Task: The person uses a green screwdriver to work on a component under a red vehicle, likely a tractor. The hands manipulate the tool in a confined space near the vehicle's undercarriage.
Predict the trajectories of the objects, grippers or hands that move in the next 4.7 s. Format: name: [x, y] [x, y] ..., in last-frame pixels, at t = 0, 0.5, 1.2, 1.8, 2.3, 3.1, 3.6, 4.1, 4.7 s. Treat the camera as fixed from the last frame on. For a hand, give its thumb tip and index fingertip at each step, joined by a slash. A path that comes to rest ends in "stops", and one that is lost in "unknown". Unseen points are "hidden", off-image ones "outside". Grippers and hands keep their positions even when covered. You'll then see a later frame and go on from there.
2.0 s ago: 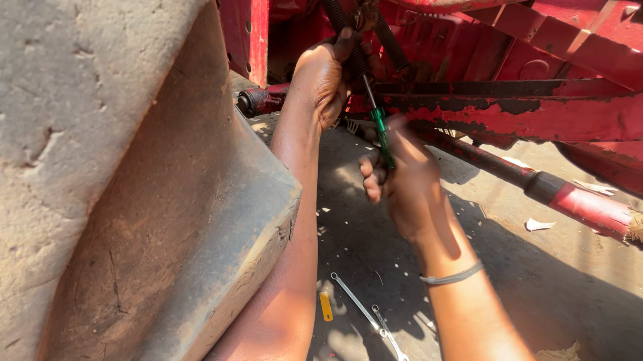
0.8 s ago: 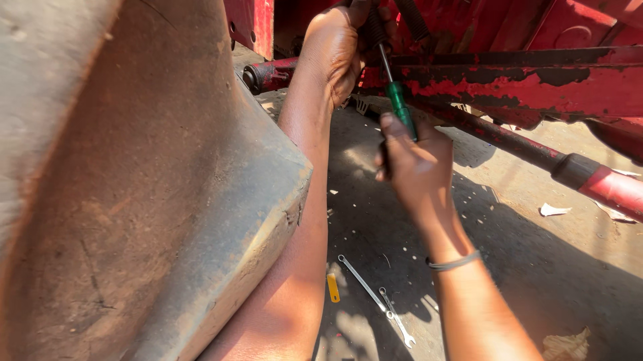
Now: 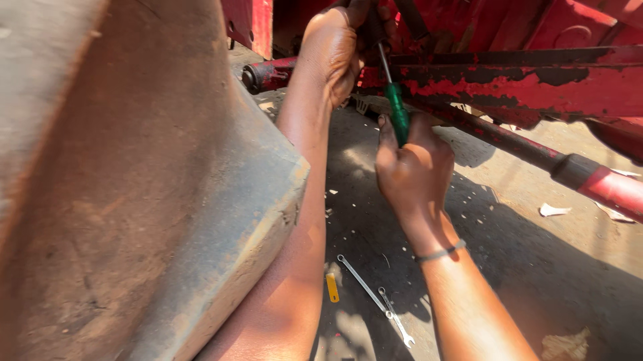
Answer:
right hand: [383, 120]/[392, 138] [427, 103]/[376, 128] [423, 104]/[383, 120] [411, 107]/[382, 124] [383, 120]/[399, 123] [425, 102]/[383, 105] [385, 120]/[399, 118] [425, 102]/[370, 105] [414, 106]/[383, 112]

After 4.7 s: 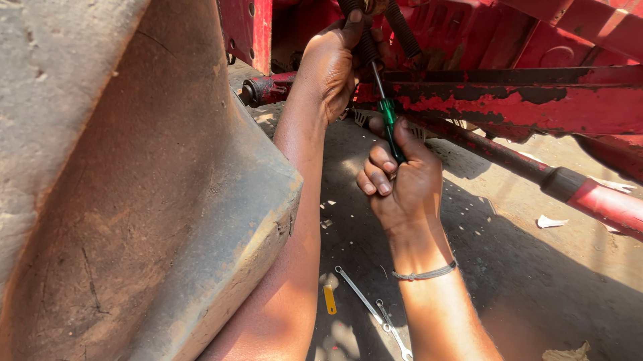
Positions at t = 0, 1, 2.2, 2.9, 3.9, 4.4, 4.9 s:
right hand: [407, 121]/[378, 127] [416, 114]/[374, 119] [378, 123]/[392, 133] [419, 114]/[391, 131] [410, 119]/[378, 136] [410, 118]/[384, 133] [381, 135]/[401, 141]

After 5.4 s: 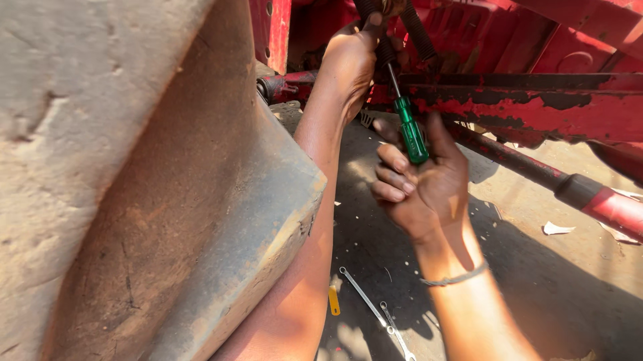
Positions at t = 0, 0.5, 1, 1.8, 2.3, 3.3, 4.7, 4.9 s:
left hand: outside/[404, 9] outside/[400, 11] outside/[405, 19] [386, 13]/[402, 25] [385, 15]/[402, 21] [387, 16]/[401, 23] [390, 6]/[403, 23] [386, 11]/[402, 21]
right hand: [437, 115]/[389, 131] [390, 131]/[408, 140] [441, 123]/[385, 127] [394, 137]/[413, 135] [432, 118]/[390, 122] [438, 122]/[393, 135] [394, 140]/[408, 150] [389, 137]/[406, 145]

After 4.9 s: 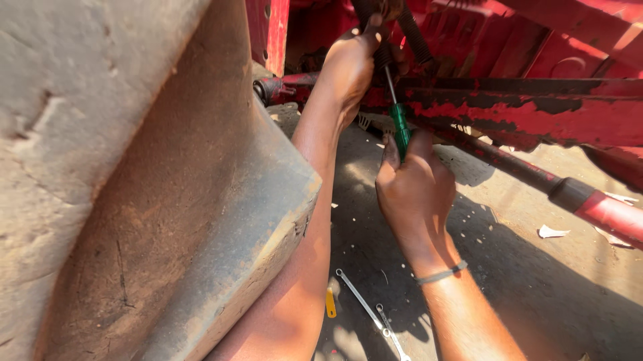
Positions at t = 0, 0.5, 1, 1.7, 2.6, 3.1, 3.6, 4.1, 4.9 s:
green-handled screwdriver: [399, 115] [403, 120] [408, 134] [406, 132] [406, 131] [406, 129] [408, 128] [415, 129] [407, 147]
right hand: [385, 139]/[402, 148] [401, 145]/[412, 146] [402, 159]/[415, 141] [396, 154]/[402, 146] [423, 151]/[387, 149] [398, 153]/[407, 137] [410, 150]/[414, 135] [409, 154]/[419, 162] [414, 167]/[399, 165]

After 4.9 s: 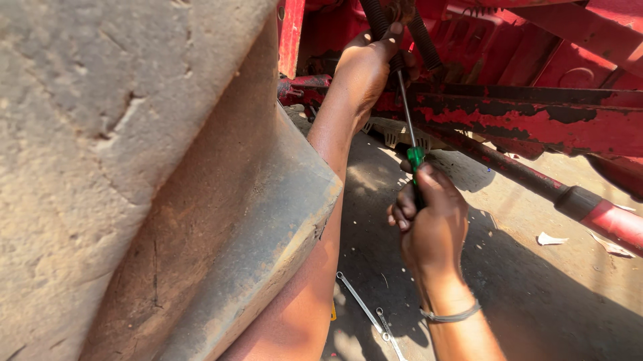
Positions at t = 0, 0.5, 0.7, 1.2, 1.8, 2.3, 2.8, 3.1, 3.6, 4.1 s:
green-handled screwdriver: [415, 151] [413, 147] [420, 135] [412, 134] [412, 134] [415, 131] stops
right hand: [421, 171]/[406, 169] [408, 170]/[412, 157] [434, 152]/[411, 142] [406, 153]/[420, 131] [405, 151]/[412, 143] [431, 141]/[405, 143] [403, 144]/[411, 133] [433, 139]/[392, 148] [402, 152]/[415, 137] [447, 141]/[398, 148]

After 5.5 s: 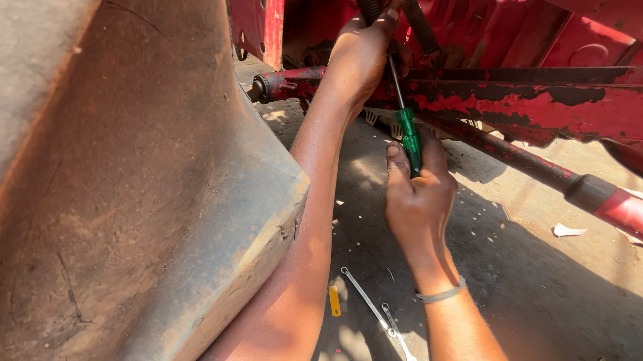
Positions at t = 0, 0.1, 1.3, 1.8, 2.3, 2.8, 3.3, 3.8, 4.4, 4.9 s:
left hand: [395, 3]/[404, 25] [395, 5]/[403, 29] outside/[412, 17] [420, 34]/[414, 40] [418, 34]/[410, 36] [422, 34]/[411, 27] outside/[401, 19] [389, 8]/[402, 10] [391, 1]/[401, 16] [388, 3]/[396, 24]
right hand: [400, 143]/[404, 131] [435, 140]/[395, 140] [417, 139]/[397, 134] [408, 147]/[396, 158] [424, 141]/[397, 146] [416, 146]/[406, 137] [423, 139]/[400, 142] [422, 140]/[395, 142] [400, 140]/[407, 131] [398, 145]/[412, 127]

